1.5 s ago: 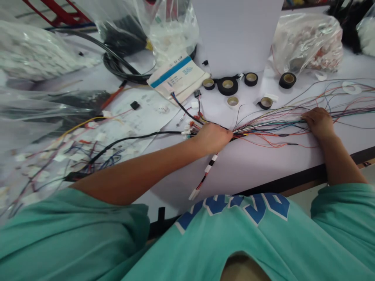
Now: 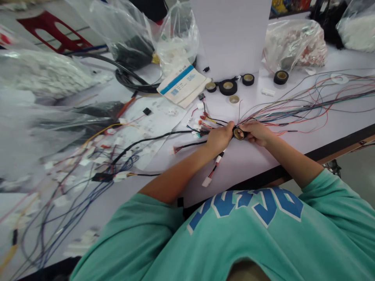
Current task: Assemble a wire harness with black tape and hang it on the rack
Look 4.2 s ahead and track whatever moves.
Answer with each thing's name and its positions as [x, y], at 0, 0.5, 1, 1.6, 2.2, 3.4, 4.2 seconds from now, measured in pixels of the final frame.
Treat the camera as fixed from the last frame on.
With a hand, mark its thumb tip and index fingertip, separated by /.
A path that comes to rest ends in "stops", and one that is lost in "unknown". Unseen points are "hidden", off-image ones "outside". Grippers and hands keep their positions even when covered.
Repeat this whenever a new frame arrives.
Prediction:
left hand: [231, 132]/[229, 125] [230, 132]/[232, 129] [229, 132]/[228, 133] [230, 132]/[231, 130] [229, 131]/[227, 131] [232, 131]/[230, 132] [236, 128]/[231, 129]
right hand: [239, 126]/[240, 131] [237, 126]/[240, 132] [238, 126]/[240, 132] [240, 127]/[242, 132] [240, 131]/[243, 135] [233, 131]/[239, 140] [234, 131]/[233, 137]

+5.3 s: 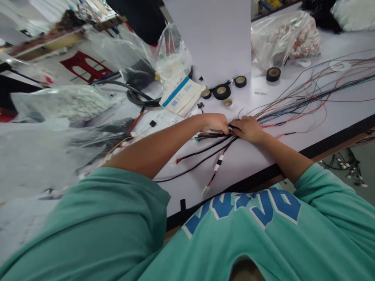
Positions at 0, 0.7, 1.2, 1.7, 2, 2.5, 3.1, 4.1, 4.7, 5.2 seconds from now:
small black tape roll: [235, 127] [235, 127] [235, 128] [235, 129] [235, 128] [236, 128] [248, 109] [239, 101] stops
left hand: [225, 134]/[222, 133] [225, 130]/[223, 135] [221, 133]/[220, 133] [226, 137]/[224, 138] [226, 135]/[226, 136] [223, 133]/[227, 134] [214, 135]/[220, 134] [200, 144]/[207, 142] [216, 137]/[221, 130] [219, 134]/[223, 136]
right hand: [233, 130]/[229, 127] [233, 131]/[230, 125] [234, 133]/[229, 125] [233, 133]/[229, 126] [233, 133]/[229, 126] [233, 132]/[228, 125] [248, 112]/[241, 101] [223, 133]/[220, 130] [221, 126]/[221, 124] [223, 123]/[224, 120]

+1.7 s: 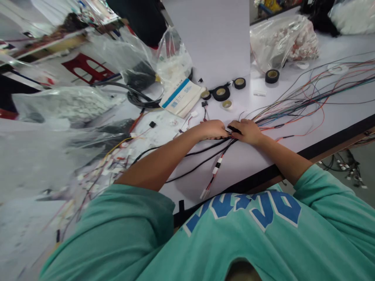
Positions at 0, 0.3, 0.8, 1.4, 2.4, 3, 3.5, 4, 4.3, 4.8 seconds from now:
multicolored wire harness: [230, 135] [230, 135] [230, 134] [235, 135] [233, 132] [233, 130] [232, 130] [231, 129] [232, 129] [231, 116]
small black tape roll: [234, 130] [234, 129] [235, 129] [247, 110] [238, 102] stops
left hand: [225, 138]/[223, 139] [225, 136]/[225, 137] [222, 134]/[226, 135] [213, 136]/[219, 135] [199, 145]/[206, 143] [215, 138]/[220, 130] [218, 135]/[222, 136] [217, 135]/[213, 136] [228, 133]/[221, 135] [226, 119]/[220, 124]
right hand: [232, 134]/[228, 127] [232, 134]/[228, 127] [232, 133]/[227, 126] [247, 113]/[240, 103] [222, 134]/[219, 131] [220, 127]/[220, 124] [222, 124]/[223, 121] [222, 124]/[223, 121] [221, 123]/[223, 122] [233, 138]/[234, 138]

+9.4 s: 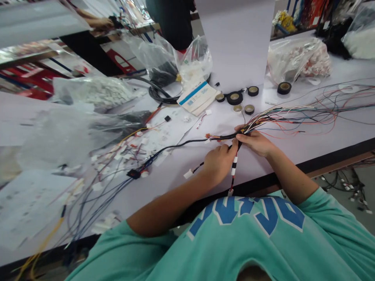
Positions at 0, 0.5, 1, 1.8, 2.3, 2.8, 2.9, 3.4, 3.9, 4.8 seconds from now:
left hand: [227, 152]/[233, 142] [236, 138]/[237, 142] [227, 132]/[232, 139] [229, 139]/[232, 138] [232, 136]/[232, 137] [243, 137]/[247, 137] [244, 139]/[245, 138] [241, 143]/[234, 142] [247, 140]/[246, 138] [245, 137]/[239, 141]
right hand: [236, 139]/[236, 130] [240, 143]/[235, 129] [238, 142]/[236, 130] [236, 137]/[235, 134] [238, 127]/[239, 132] [243, 128]/[240, 128] [244, 129]/[240, 127] [241, 132]/[240, 126] [248, 116]/[253, 119] [246, 126]/[245, 128]

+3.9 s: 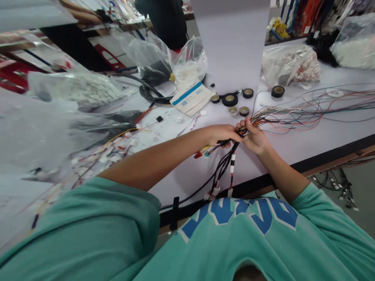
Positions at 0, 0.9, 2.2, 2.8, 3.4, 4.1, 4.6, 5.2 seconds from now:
multicolored wire harness: [241, 133] [239, 132] [229, 135] [231, 136] [228, 138] [231, 136] [230, 135] [228, 136]
left hand: [242, 141]/[241, 140] [240, 138]/[233, 142] [196, 154]/[199, 155] [207, 172]/[212, 174] [197, 154]/[199, 154] [203, 147]/[203, 151] [208, 153]/[210, 151] [217, 160]/[221, 166]
right hand: [243, 118]/[248, 121] [241, 128]/[240, 129] [219, 120]/[225, 127] [217, 120]/[220, 128] [225, 137]/[224, 143] [221, 126]/[221, 131] [220, 120]/[224, 128] [217, 125]/[219, 132]

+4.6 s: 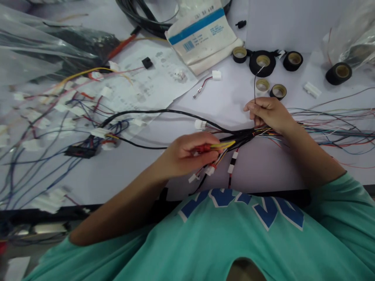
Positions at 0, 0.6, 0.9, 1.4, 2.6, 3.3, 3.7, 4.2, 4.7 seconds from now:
multicolored wire harness: [253, 132] [250, 133] [248, 134] [247, 133] [255, 133] [252, 135] [248, 137] [243, 136] [242, 136]
left hand: [219, 154]/[222, 150] [229, 166]/[231, 171] [227, 172]/[228, 178] [229, 175]/[233, 177] [206, 130]/[208, 128] [213, 158]/[211, 153] [212, 154]/[208, 152] [203, 136]/[211, 138] [208, 145]/[207, 145]
right hand: [245, 103]/[244, 114] [241, 111]/[237, 119] [243, 130]/[241, 131] [242, 132]/[237, 133] [243, 124]/[238, 126] [240, 117]/[234, 105] [219, 150]/[208, 120] [217, 136]/[210, 131] [220, 139]/[216, 138]

